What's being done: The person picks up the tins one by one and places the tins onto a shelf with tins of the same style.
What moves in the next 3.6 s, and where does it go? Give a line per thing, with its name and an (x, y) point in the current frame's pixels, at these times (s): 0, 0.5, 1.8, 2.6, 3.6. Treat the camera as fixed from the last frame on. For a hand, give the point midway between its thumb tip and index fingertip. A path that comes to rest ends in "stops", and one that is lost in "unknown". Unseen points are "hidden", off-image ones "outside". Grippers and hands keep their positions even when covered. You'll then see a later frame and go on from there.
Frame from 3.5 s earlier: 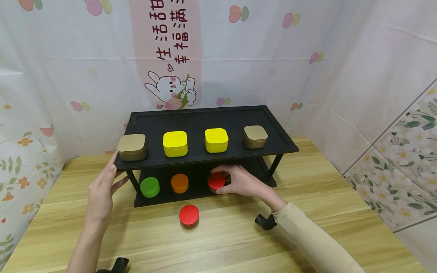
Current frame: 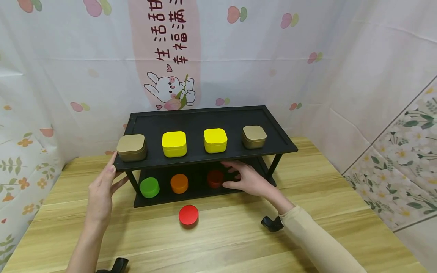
right hand: (224, 174) (226, 175) (204, 192) (191, 203) (183, 215)

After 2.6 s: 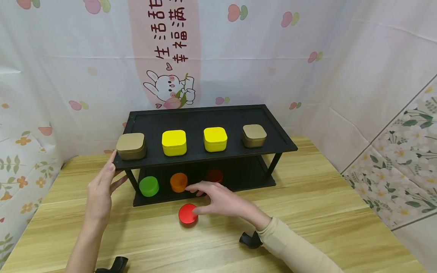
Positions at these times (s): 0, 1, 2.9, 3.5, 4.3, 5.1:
round red tin: (188, 215) (188, 215) (199, 205) (214, 196) (234, 184) (247, 175)
right hand: (191, 202) (183, 214) (196, 208) (212, 199) (231, 185) (244, 174)

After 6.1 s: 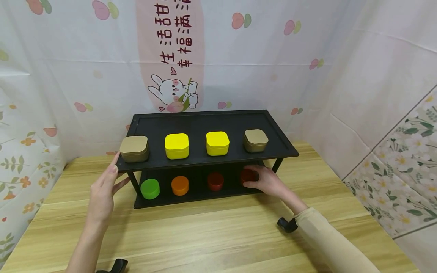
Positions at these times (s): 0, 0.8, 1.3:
right hand: (246, 176) (248, 175) (256, 176)

